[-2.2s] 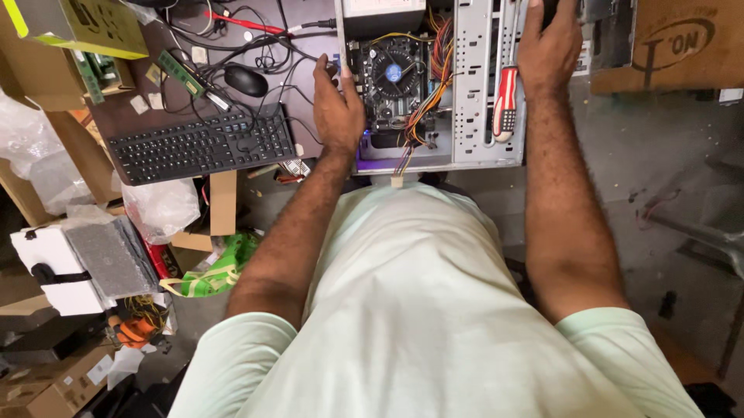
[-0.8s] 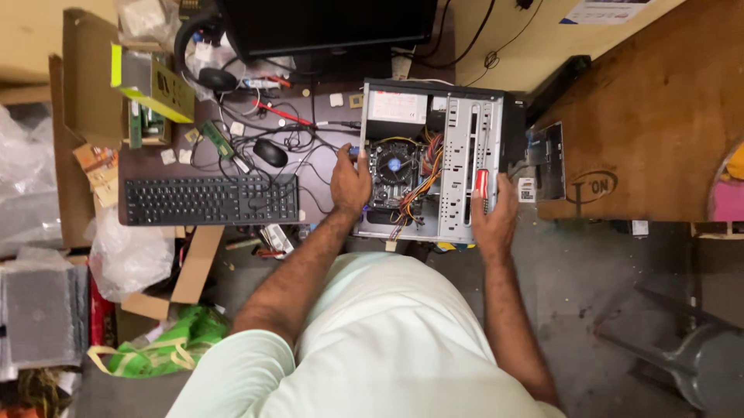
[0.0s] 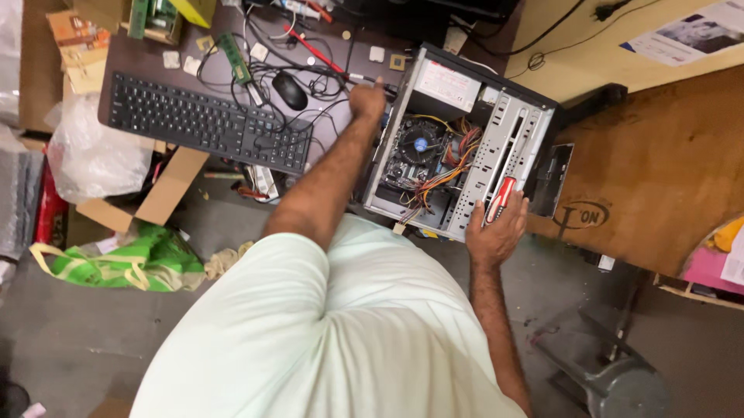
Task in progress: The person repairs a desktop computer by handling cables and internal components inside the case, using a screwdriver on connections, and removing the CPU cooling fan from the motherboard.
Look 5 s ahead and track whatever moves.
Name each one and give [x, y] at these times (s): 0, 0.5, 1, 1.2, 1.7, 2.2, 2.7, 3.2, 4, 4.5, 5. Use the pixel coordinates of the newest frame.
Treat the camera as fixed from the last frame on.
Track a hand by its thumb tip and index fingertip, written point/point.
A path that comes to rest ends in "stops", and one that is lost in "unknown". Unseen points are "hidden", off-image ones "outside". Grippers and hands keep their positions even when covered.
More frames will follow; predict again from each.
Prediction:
black power cable: [379, 87] [382, 84] [365, 75] [356, 62] [378, 70] stops
VGA cable with blue connector: [383, 117] [383, 117] [383, 117] [383, 117] [381, 118] [388, 118] [384, 116] [353, 107] [318, 113] stops
thin black USB cables: [328, 120] [328, 120] [328, 120] [328, 120] [328, 120] [328, 120] [328, 120] [328, 120] [383, 141] stops
left hand: [381, 77]/[376, 88] [388, 73]/[381, 89] [381, 69]/[374, 80] [355, 45]/[353, 60] [375, 108]/[374, 115] [399, 112]/[386, 116] [393, 112]/[387, 115] [355, 96]/[350, 100] [375, 141]/[377, 133] stops

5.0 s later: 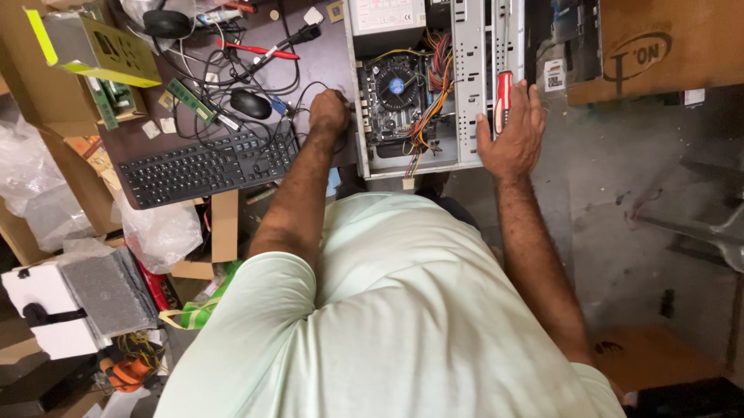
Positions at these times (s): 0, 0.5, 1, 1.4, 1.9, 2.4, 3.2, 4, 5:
thin black USB cables: [346, 107] [333, 108] [160, 74] [244, 72] stops
bundle of multicolored power supply wires: [432, 110] [432, 110] [432, 110] [432, 110] [432, 110] [432, 110] [436, 109] [441, 107] [419, 93]
left hand: [344, 104]/[344, 102] [328, 108]/[323, 108] [168, 86]/[161, 77] [242, 105]/[193, 99] [419, 128]/[396, 99] [441, 149]/[431, 113] [426, 127]/[423, 116] [434, 144]/[424, 114] [366, 91]/[342, 82]

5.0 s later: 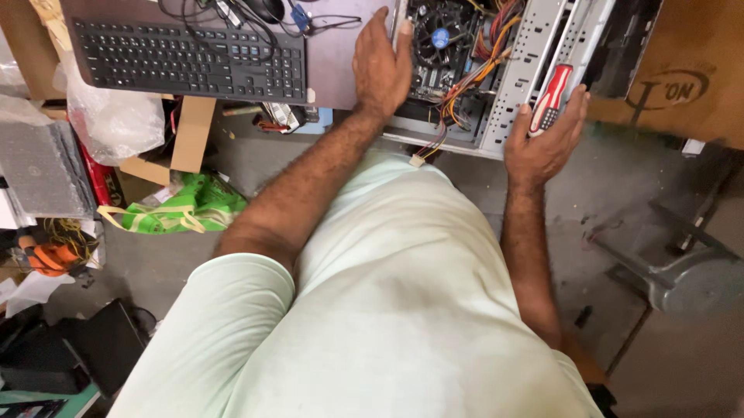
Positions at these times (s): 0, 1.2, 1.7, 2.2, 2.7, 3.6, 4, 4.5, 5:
black CPU cooling fan with heatsink: [441, 38] [441, 38] [441, 38] [441, 38] [441, 38] [430, 28] [475, 29] [506, 23] [456, 51]
left hand: [406, 29]/[381, 7] [403, 37]/[390, 29] [406, 28]/[399, 28] [408, 21]/[399, 22] [406, 25]/[394, 23] [396, 20]/[382, 26] [400, 22]/[387, 23] [420, 28]/[383, 1] [458, 103]/[432, 11]
right hand: [525, 108]/[582, 88] [525, 117]/[588, 98] [534, 110]/[597, 93] [535, 105]/[594, 85] [449, 86]/[468, 47] [420, 54]/outside [449, 61]/outside [497, 43]/outside [448, 82]/[478, 5]

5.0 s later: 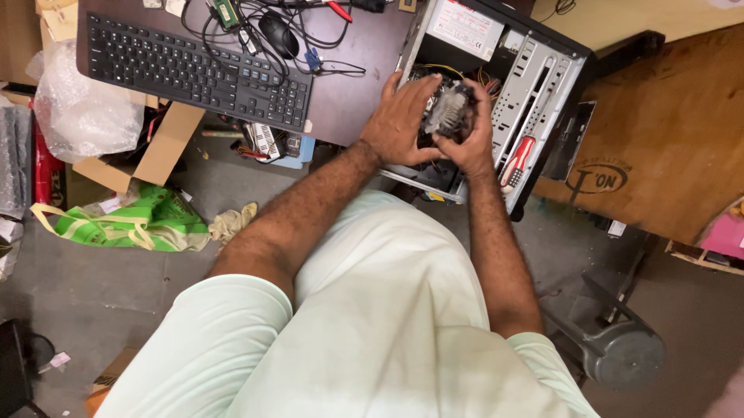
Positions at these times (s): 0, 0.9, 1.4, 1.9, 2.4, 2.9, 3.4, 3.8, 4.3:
black CPU cooling fan with heatsink: [448, 111] [425, 118] [430, 120] [429, 118] [433, 117] [426, 116] [418, 132] outside outside
left hand: [444, 153]/[436, 75] [428, 149]/[429, 74] [428, 152]/[427, 83] [431, 149]/[426, 81] [434, 147]/[428, 79] [430, 147]/[425, 80] [434, 171]/[418, 96] [348, 29]/outside [332, 3]/outside
right hand: [438, 135]/[469, 81] [455, 123]/[450, 76] [425, 82]/[424, 90] [424, 80]/[428, 86] [433, 83]/[433, 90] [447, 100]/[440, 97] [548, 208]/[547, 199] [524, 269]/[528, 264] [474, 295]/[477, 292]

